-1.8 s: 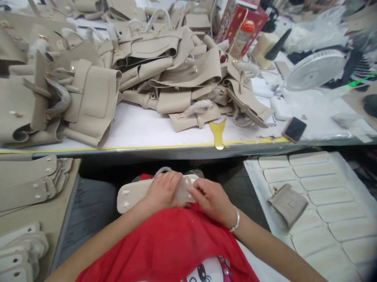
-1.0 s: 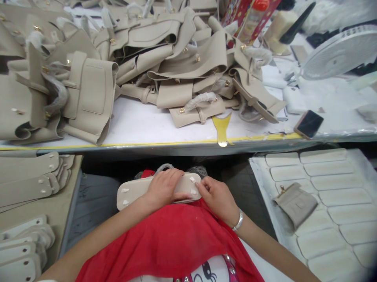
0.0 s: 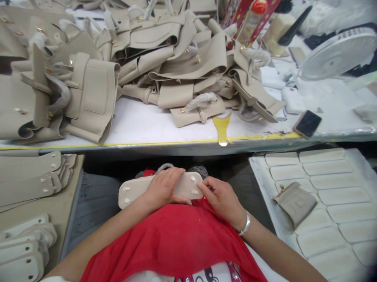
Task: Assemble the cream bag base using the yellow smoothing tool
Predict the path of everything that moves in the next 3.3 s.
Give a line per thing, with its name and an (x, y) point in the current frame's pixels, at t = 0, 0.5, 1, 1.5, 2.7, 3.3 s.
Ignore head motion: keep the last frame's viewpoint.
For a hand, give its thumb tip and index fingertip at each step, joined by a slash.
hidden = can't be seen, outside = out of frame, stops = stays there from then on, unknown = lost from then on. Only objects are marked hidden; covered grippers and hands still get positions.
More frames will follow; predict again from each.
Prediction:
left hand: (190, 205)/(185, 171) (189, 186)/(184, 176) (194, 198)/(188, 175) (190, 203)/(189, 174) (183, 192)/(182, 176) (132, 196)/(137, 185)
right hand: (200, 184)/(204, 192) (200, 182)/(205, 191) (198, 184)/(204, 191) (198, 184)/(205, 191) (197, 183)/(202, 181) (176, 185)/(180, 181)

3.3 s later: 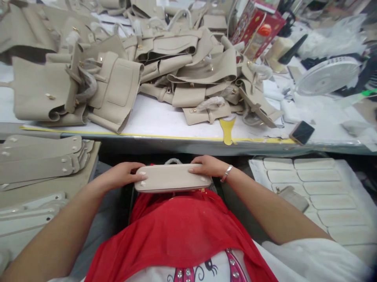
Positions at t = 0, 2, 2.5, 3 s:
beige handbag with studded base: (173, 178) (197, 168) hidden hidden
right hand: (189, 172)/(191, 170) (209, 190)/(205, 183) unknown

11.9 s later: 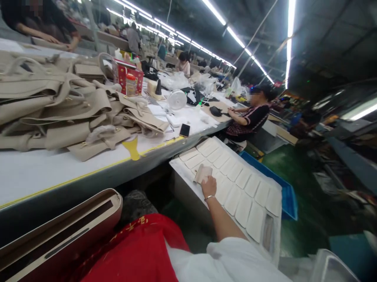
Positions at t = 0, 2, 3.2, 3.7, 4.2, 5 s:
beige handbag body with stitched pocket: hidden outside (17, 277) (26, 267) (45, 248) (52, 241)
small beige inner pouch with cream base: (203, 174) outside (32, 230) (23, 259) (40, 246) (54, 233)
right hand: (203, 181)/(206, 176) (49, 231)/(34, 179) (86, 214)/(58, 192) (80, 235)/(49, 224) (64, 235)/(50, 218) unknown

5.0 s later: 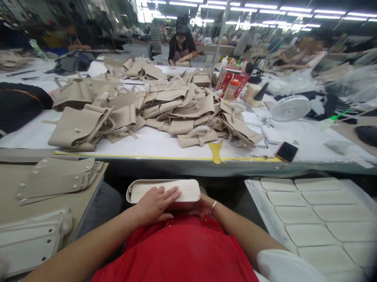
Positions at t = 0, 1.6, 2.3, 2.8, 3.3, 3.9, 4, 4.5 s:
beige handbag body with stitched pocket: (164, 194) (171, 193) (167, 194) (163, 192) (163, 194) (167, 192) stops
left hand: (171, 215)/(180, 193) (135, 185)/(132, 191) (130, 190)/(126, 196) (134, 190)/(129, 198) (128, 191)/(129, 196) (130, 186)/(129, 198) (129, 190)/(127, 198) (130, 190)/(128, 199)

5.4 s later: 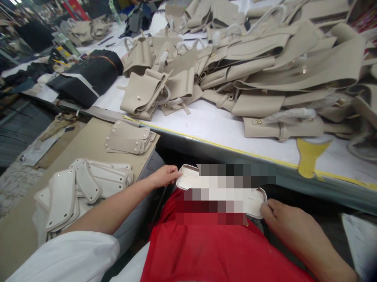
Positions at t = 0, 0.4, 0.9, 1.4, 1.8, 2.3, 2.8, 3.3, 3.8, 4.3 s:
beige handbag body with stitched pocket: (220, 193) (214, 192) (213, 190) (212, 190) (213, 190) (211, 189) (212, 191) (215, 194) (217, 190) (219, 193)
small beige inner pouch with cream base: (220, 192) (214, 191) (213, 189) (212, 189) (213, 189) (211, 188) (212, 190) (215, 193) (217, 190) (219, 192)
left hand: (184, 173)/(175, 178) (188, 177)/(180, 180) (240, 225)/(252, 212) (239, 233)/(249, 212) (240, 227)/(250, 210) (240, 222)/(247, 210) (242, 226)/(248, 212) (179, 173)/(173, 177) (185, 175)/(178, 177) (213, 181)/(220, 168)
right hand: (264, 206)/(269, 219) (267, 208)/(270, 218) (270, 209)/(271, 221) (269, 205)/(266, 215) (265, 207)/(267, 217) (264, 203)/(267, 215) (256, 203)/(267, 208) (254, 201)/(266, 215) (257, 199)/(267, 213) (266, 197)/(262, 185)

